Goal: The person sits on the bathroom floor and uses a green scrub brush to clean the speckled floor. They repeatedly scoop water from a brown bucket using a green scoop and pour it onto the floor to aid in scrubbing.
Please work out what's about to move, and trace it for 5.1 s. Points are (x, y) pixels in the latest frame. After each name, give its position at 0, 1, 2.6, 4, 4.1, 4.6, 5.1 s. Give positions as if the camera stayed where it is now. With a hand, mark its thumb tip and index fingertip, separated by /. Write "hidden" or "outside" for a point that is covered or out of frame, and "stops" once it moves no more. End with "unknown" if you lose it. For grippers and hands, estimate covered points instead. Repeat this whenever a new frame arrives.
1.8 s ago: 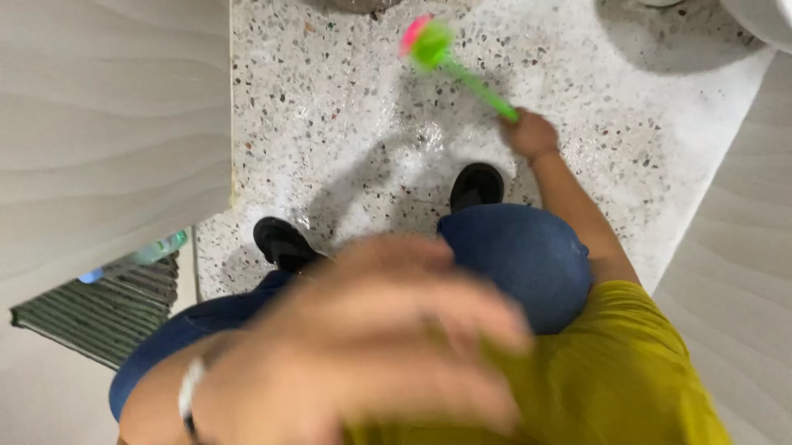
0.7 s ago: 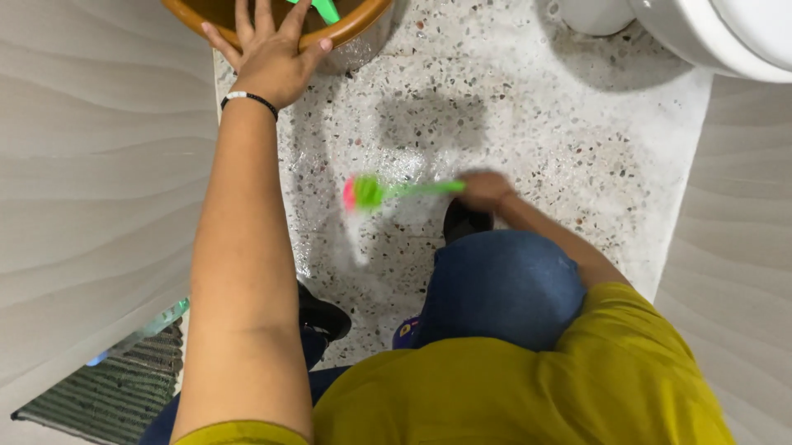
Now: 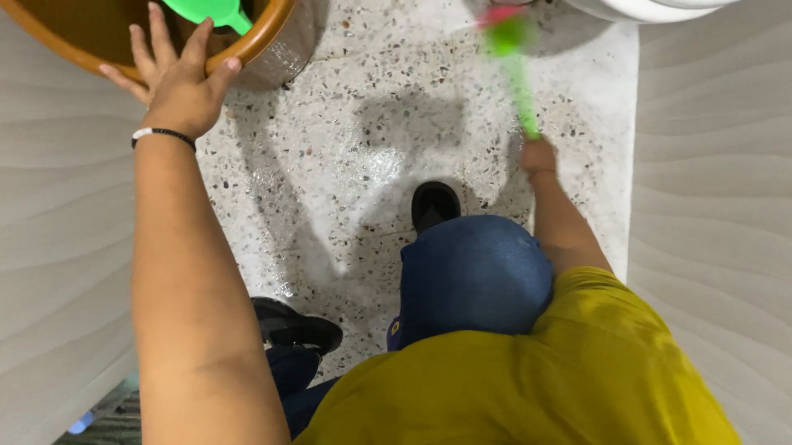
green scrub brush with pink tip: (515, 68) (389, 135) (432, 60) (359, 228) (369, 168) (368, 188) (422, 129)
right hand: (519, 134)/(524, 141) (449, 162)/(455, 162) (446, 118)/(459, 129) (408, 208)/(425, 200) (423, 170)/(439, 163) (427, 185)/(438, 175) (471, 164)/(482, 169)

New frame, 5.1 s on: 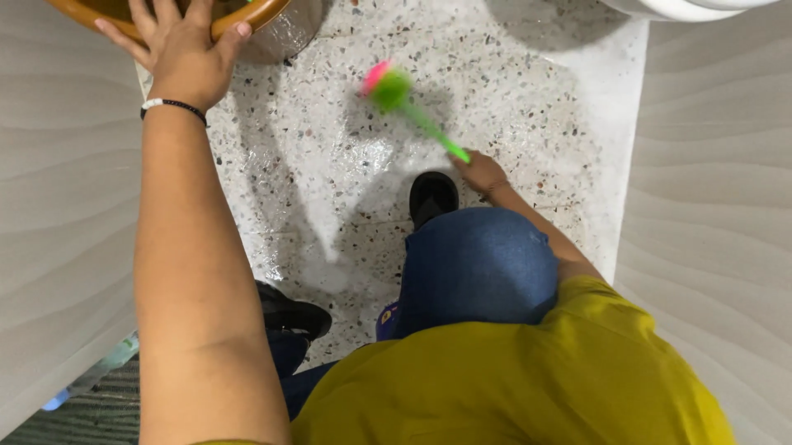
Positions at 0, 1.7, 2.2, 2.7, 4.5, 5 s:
green scrub brush with pink tip: (413, 111) (514, 44) (455, 44) (362, 20) (289, 109) (365, 92)
right hand: (460, 154)/(470, 160) (503, 115)/(502, 126) (512, 95)/(531, 94) (404, 16)/(432, 1) (350, 129)/(366, 122) (398, 157)/(406, 154)

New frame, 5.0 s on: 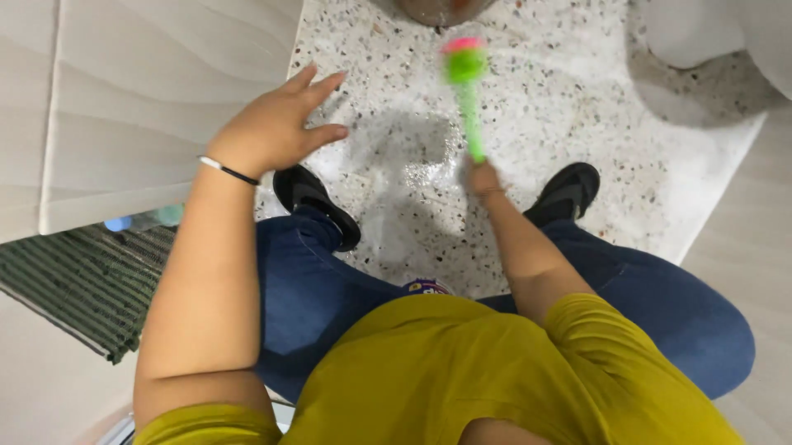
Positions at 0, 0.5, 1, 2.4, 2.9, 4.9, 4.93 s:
green scrub brush with pink tip: (469, 96) (559, 77) (518, 56) (404, 84) (501, 51) (366, 133) (368, 135)
left hand: (341, 135)/(338, 78) (311, 145)/(307, 98) (312, 136)/(310, 92) (321, 134)/(316, 92) (322, 133)/(317, 90) (341, 124)/(337, 81) (340, 126)/(336, 84)
right hand: (470, 163)/(475, 165) (481, 139)/(490, 144) (496, 121)/(504, 136) (438, 136)/(441, 153) (487, 120)/(492, 135) (421, 152)/(424, 150) (423, 151)/(429, 151)

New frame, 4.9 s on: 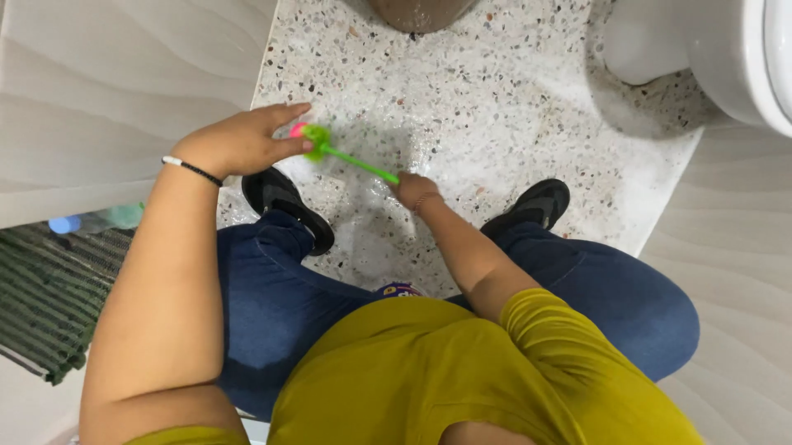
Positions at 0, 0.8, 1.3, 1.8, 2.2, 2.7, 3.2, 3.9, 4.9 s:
green scrub brush with pink tip: (343, 156) (493, 84) (364, 142) (400, 102) (547, 94) (511, 78) (396, 107) (487, 88) (534, 114)
left hand: (308, 146)/(307, 104) (313, 155)/(314, 112) (321, 151)/(324, 111) (328, 144)/(329, 102) (320, 145)/(318, 103) (315, 146)/(313, 105) (318, 148)/(316, 110) (320, 135)/(320, 88) (342, 109)/(344, 60)
right hand: (396, 174)/(403, 173) (486, 146)/(486, 159) (416, 166)/(425, 167) (438, 151)/(446, 161) (500, 140)/(494, 153) (490, 138)/(495, 147) (436, 156)/(444, 163) (493, 155)/(502, 164) (561, 157)/(572, 168)

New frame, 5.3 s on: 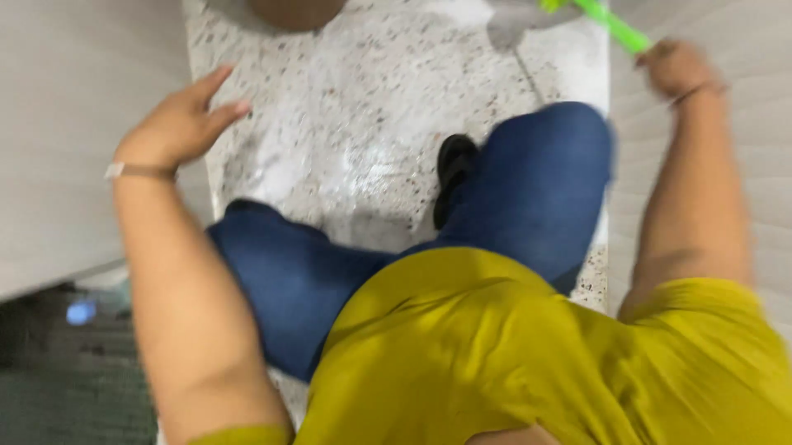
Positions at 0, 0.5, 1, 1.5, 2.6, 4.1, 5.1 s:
green scrub brush with pink tip: (592, 9) (583, 132) (573, 89) (404, 116) (367, 165) (399, 100) (487, 52)
left hand: (245, 109)/(229, 67) (180, 258)/(155, 230) (236, 221)/(213, 193) (239, 224)/(216, 198) (238, 228)/(214, 206) (223, 226)/(197, 202) (224, 221)/(200, 201)
right hand: (635, 57)/(644, 67) (551, 180)/(544, 184) (549, 147)/(548, 152) (460, 138)/(466, 131) (424, 154)/(428, 145) (447, 138)/(460, 142) (486, 115)/(492, 123)

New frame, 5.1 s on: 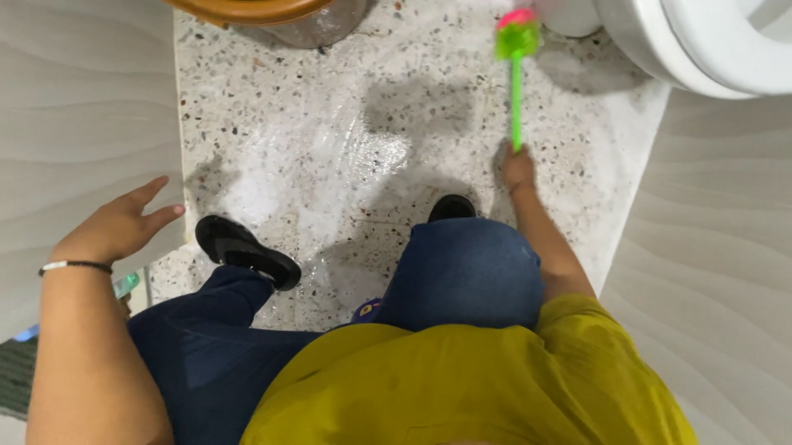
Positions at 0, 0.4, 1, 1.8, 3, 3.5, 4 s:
green scrub brush with pink tip: (516, 73) (555, 110) (535, 72) (393, 126) (490, 34) (418, 56) (315, 65)
left hand: (182, 211)/(161, 180) (189, 211)/(165, 177) (216, 204)/(196, 162) (225, 203)/(205, 167) (238, 199)/(220, 160) (266, 230)/(248, 168) (242, 238)/(216, 180)
right hand: (497, 142)/(502, 149) (543, 169)/(548, 178) (526, 140)/(533, 150) (451, 162)/(460, 162) (542, 71)/(563, 80) (442, 123)/(457, 135) (355, 122)/(375, 119)

